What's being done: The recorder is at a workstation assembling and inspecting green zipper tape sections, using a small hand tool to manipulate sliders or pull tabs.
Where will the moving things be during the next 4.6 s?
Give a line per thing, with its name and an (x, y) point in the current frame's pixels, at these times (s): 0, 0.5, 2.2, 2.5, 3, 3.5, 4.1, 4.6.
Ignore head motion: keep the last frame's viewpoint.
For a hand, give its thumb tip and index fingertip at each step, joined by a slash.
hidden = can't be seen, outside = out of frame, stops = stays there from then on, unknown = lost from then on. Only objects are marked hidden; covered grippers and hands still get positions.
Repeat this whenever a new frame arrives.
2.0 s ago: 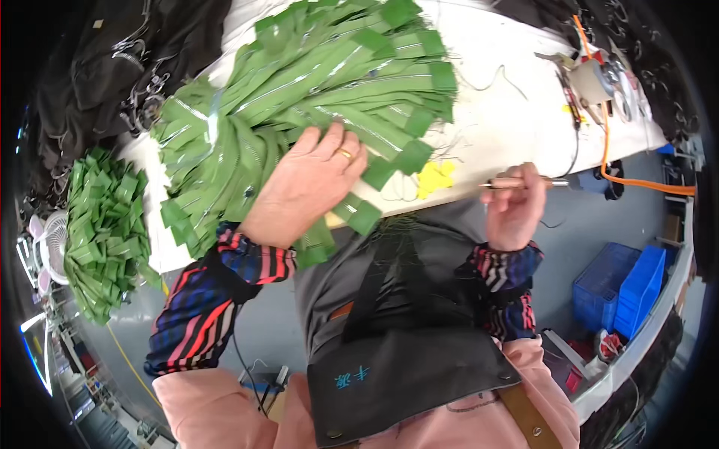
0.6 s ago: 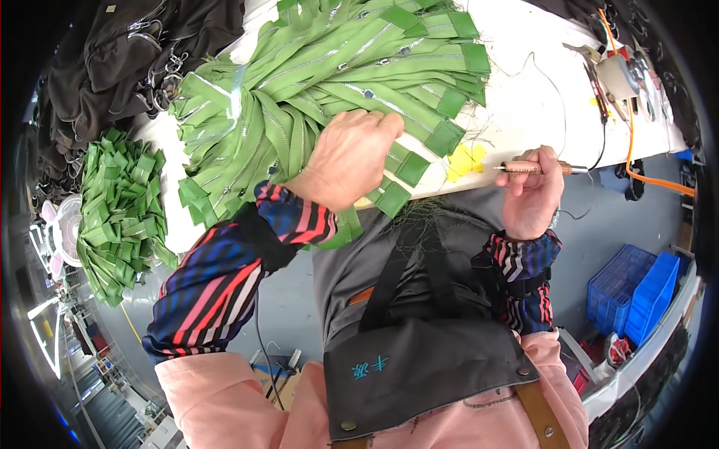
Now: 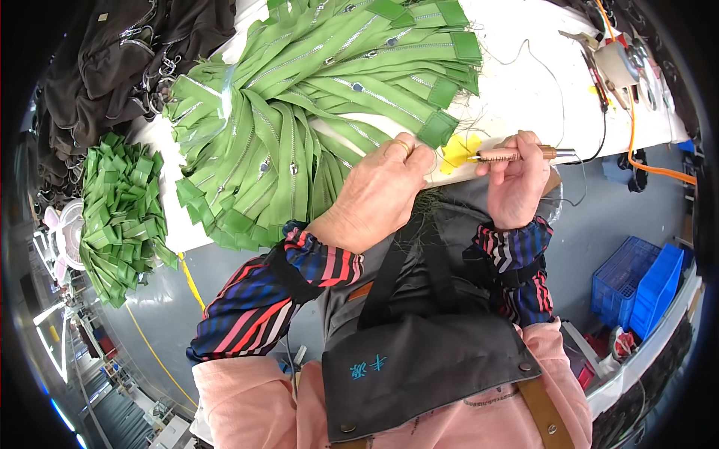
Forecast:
wooden-handled metal hand tool: (520, 154) (513, 146) hidden (485, 144) (484, 144) (474, 162) (469, 159) (469, 158)
green zipper with square end tab: (355, 131) (351, 123) (350, 116) (349, 116) (349, 116) (342, 118) stops
left hand: (421, 181)/(428, 159) (411, 144)/(408, 144) (402, 132)/(397, 136) (403, 133)/(397, 135) (402, 133)/(396, 136) (394, 145)/(389, 152) stops

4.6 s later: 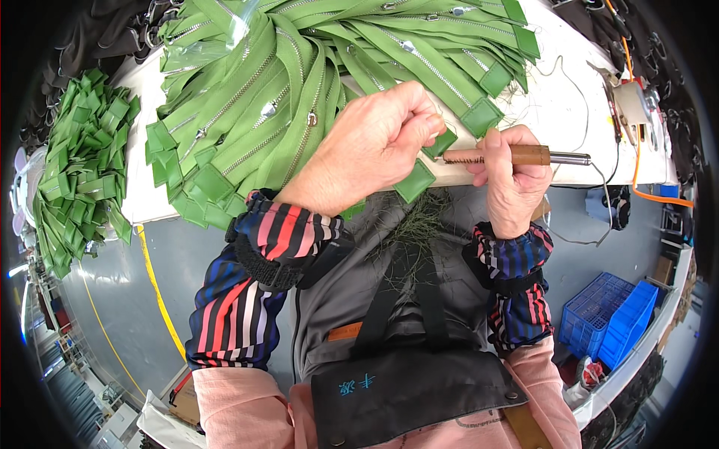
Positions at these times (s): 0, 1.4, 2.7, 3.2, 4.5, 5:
wooden-handled metal hand tool: (513, 155) (561, 150) (504, 148) (502, 147) (529, 145) (520, 143)
left hand: (432, 122)/(423, 130) (428, 170)/(443, 131) (419, 123)/(410, 123) (418, 123)/(409, 123) (430, 126)/(428, 125) (438, 125)/(432, 123)
right hand: (484, 131)/(486, 149) (569, 131)/(555, 137) (472, 127)/(469, 142) (472, 128)/(470, 141) (516, 121)/(506, 134) (493, 123)/(488, 138)

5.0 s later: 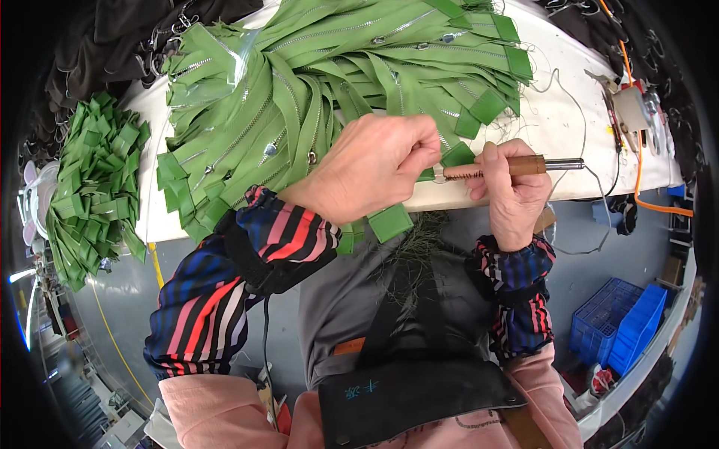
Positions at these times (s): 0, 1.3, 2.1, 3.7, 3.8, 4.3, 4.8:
wooden-handled metal hand tool: (511, 166) (555, 164) (535, 173) (566, 235) (600, 270) (588, 271) (566, 215)
left hand: (430, 153)/(424, 151) (441, 184)/(437, 167) (446, 151)/(439, 152) (299, 226)/(312, 191) (293, 173)/(299, 153) (507, 221)/(540, 203) (367, 176)/(384, 148)
right hand: (484, 148)/(480, 162) (561, 144)/(543, 152) (516, 151)/(509, 163) (576, 224)/(561, 229) (609, 256)/(590, 260) (591, 264)/(578, 255) (575, 195)/(559, 208)

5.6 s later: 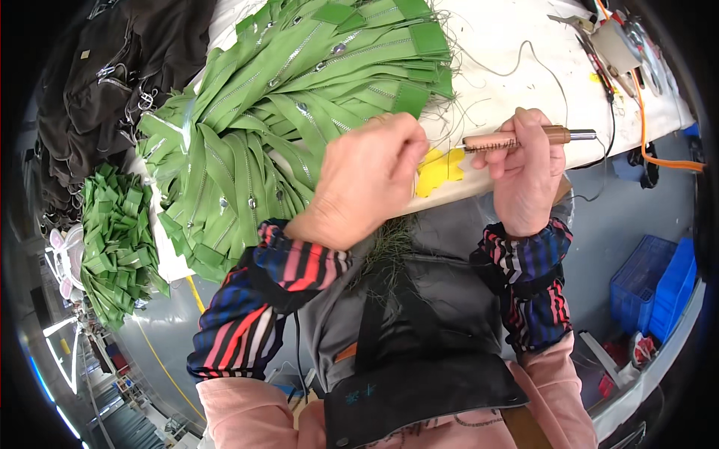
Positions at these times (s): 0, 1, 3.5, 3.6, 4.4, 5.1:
wooden-handled metal hand tool: (525, 138) (496, 136) hidden hidden (535, 136) (533, 137)
left hand: (413, 148)/(409, 142) (407, 136)/(401, 139) outside outside (315, 214)/(312, 207) (332, 176)/(344, 156)
right hand: (524, 112)/(510, 128) (465, 119)/(468, 133) (423, 96)/(418, 104) (476, 86)/(471, 95) (539, 114)/(530, 132) (538, 112)/(528, 132)

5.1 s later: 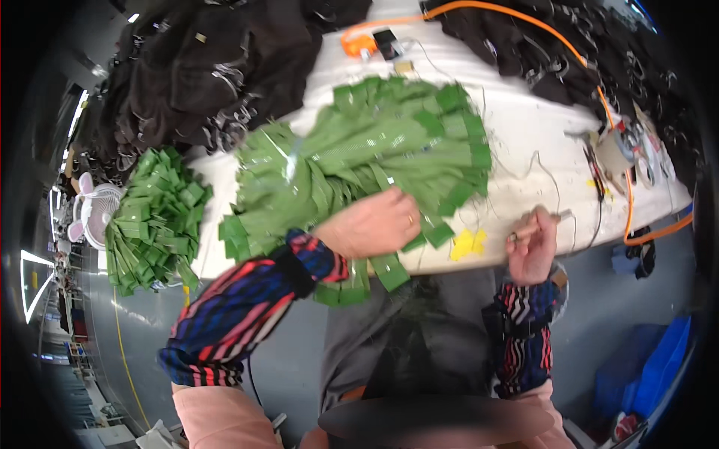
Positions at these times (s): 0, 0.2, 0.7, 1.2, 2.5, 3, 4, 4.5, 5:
wooden-handled metal hand tool: (538, 226) (543, 222) (543, 226) (543, 224) (510, 227) (493, 228) (490, 228) (508, 226) (487, 240)
green zipper with square end tab: (388, 189) (389, 185) (381, 211) (385, 203) (383, 210) (386, 207) stops
left hand: (393, 231)/(405, 218) (391, 226)/(408, 214) (402, 239)/(398, 241) (418, 240)/(427, 228) (428, 242)/(425, 238) (432, 240)/(426, 235) unknown
right hand: (544, 208)/(535, 222) (548, 203)/(538, 217) (550, 206)/(540, 222) (550, 206)/(540, 219) (508, 211)/(498, 223) (470, 219)/(471, 227) (467, 221)/(467, 228) (505, 209)/(495, 219) (472, 227)/(469, 237)

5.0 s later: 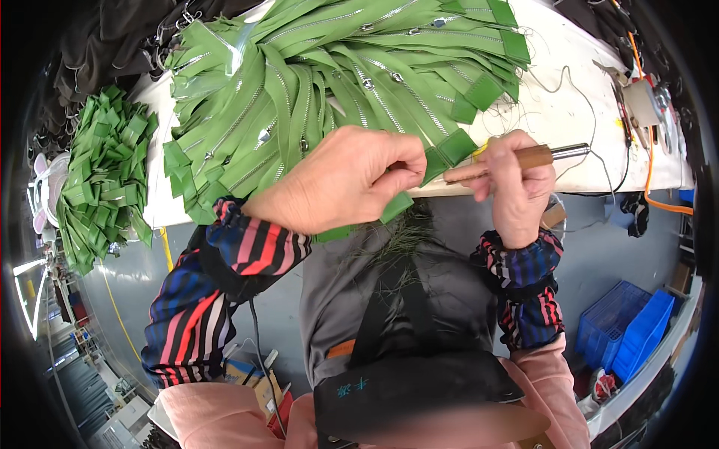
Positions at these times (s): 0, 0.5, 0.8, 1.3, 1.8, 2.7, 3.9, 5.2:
wooden-handled metal hand tool: (516, 163) (500, 164) (499, 163) (518, 160) (541, 149) (535, 147) (526, 149) (498, 157)
left hand: (408, 179)/(407, 172) (413, 172)/(409, 169) (416, 171)/(412, 167) (405, 180)/(398, 184) (414, 211)/(405, 180) (410, 302)/(396, 283) (411, 183)/(416, 180) (409, 172)/(408, 167)
right hand: (497, 143)/(490, 156) (466, 151)/(468, 163) (463, 152)/(468, 163) (500, 142)/(494, 153) (545, 126)/(531, 140) (535, 126)/(520, 137) (524, 128)/(509, 140) (464, 142)/(467, 159)

